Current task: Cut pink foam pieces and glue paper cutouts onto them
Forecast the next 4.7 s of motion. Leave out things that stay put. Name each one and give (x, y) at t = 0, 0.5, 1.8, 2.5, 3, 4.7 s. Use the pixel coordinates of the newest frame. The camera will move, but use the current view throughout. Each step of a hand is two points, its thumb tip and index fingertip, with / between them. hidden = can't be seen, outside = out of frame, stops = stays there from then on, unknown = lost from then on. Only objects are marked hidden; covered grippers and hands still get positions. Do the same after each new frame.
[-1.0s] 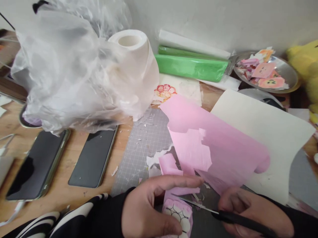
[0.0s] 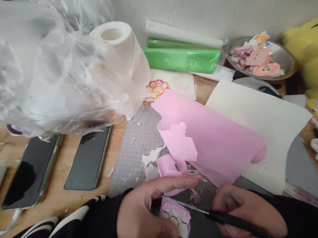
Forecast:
black-handled scissors: (209, 213) (209, 210) (211, 193) (204, 194) (199, 193) (225, 206)
small pink foam piece: (175, 212) (175, 211) (154, 182) (152, 176) (152, 176) (171, 180)
white paw-shaped paper cutout: (175, 221) (174, 221) (153, 175) (150, 171) (149, 172) (162, 175)
left hand: outside/(195, 185) (184, 237)/(189, 172) (159, 165)/(163, 141) (155, 162)/(153, 140) (153, 167)/(152, 141) (164, 163)/(162, 142)
right hand: (221, 225)/(236, 234) (221, 222)/(239, 233) (217, 198)/(238, 217) (200, 208)/(206, 210) (204, 209)/(213, 211) (238, 213)/(248, 212)

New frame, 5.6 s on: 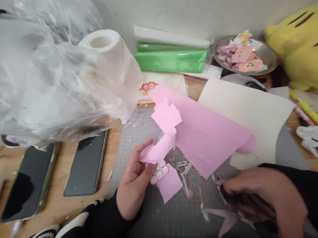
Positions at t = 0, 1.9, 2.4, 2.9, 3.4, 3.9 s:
small pink foam piece: (167, 182) (170, 191) (169, 191) (171, 198) (180, 193) (185, 191)
white paw-shaped paper cutout: (159, 172) (165, 182) (165, 182) (168, 187) (175, 184) (178, 190)
large curled pink foam sheet: (202, 130) (202, 130) (202, 130) (202, 130) (202, 130) (205, 141)
left hand: (159, 162)/(151, 142) (167, 184)/(155, 152) (168, 184)/(155, 154) (171, 189)/(157, 157) (182, 195)/(167, 160) (184, 198)/(173, 174)

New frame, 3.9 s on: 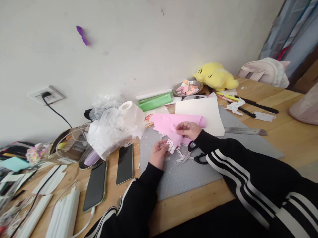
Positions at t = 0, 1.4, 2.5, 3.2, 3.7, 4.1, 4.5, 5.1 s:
left hand: (171, 144)/(167, 142) (170, 145)/(168, 141) (171, 144)/(174, 143) (171, 146)/(166, 142) (171, 144)/(170, 144) stops
right hand: (176, 133)/(177, 130) (174, 139)/(173, 137) (170, 142)/(170, 139) (169, 144)/(171, 144) stops

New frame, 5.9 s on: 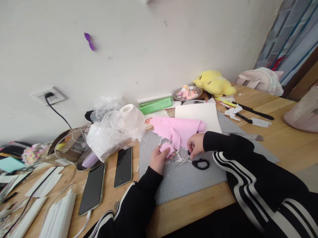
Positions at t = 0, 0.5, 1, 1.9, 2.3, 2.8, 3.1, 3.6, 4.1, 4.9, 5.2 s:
black-handled scissors: (192, 160) (192, 159) (185, 152) (184, 137) (175, 142) (172, 139) (174, 144) (170, 152) stops
small pink foam piece: (166, 149) (166, 149) (164, 148) (163, 147) (162, 146) (162, 146) (159, 146) stops
left hand: (171, 148)/(168, 147) (170, 147)/(167, 147) (168, 146)/(165, 146) (167, 146)/(165, 145) (165, 145)/(164, 144) (164, 145)/(163, 144) (161, 144)/(160, 144) stops
right hand: (190, 159)/(191, 153) (197, 156)/(195, 154) (189, 148)/(187, 146) (188, 137)/(188, 135) (173, 145)/(174, 144) (171, 143)/(170, 144) (167, 147)/(170, 152) (169, 159)/(169, 161) (169, 164)/(168, 164) (170, 169)/(169, 165) (170, 167)/(170, 165)

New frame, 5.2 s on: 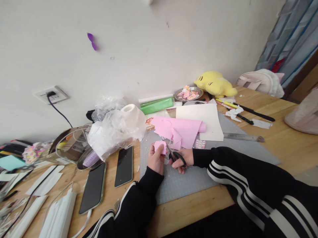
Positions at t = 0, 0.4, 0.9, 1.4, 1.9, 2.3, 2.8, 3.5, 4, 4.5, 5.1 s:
black-handled scissors: (172, 153) (172, 152) (173, 151) (174, 145) (171, 152) (171, 152) (171, 152) (172, 153) (172, 153) (171, 153) (172, 156)
right hand: (171, 167)/(171, 165) (172, 167)/(173, 164) (168, 160)/(176, 160) (168, 147)/(168, 157) (168, 155)/(169, 163) (167, 155)/(169, 164) (167, 155)/(169, 164) (169, 160)/(170, 165) (169, 160)/(171, 164) (168, 160)/(171, 164) (167, 157)/(171, 166)

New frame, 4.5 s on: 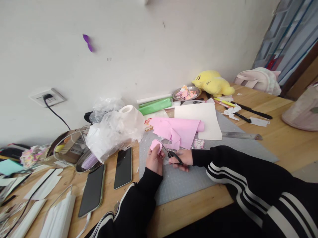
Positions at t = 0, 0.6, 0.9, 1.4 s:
left hand: (161, 144)/(158, 145) (161, 144)/(161, 146) (164, 145)/(163, 147) (165, 145)/(164, 147)

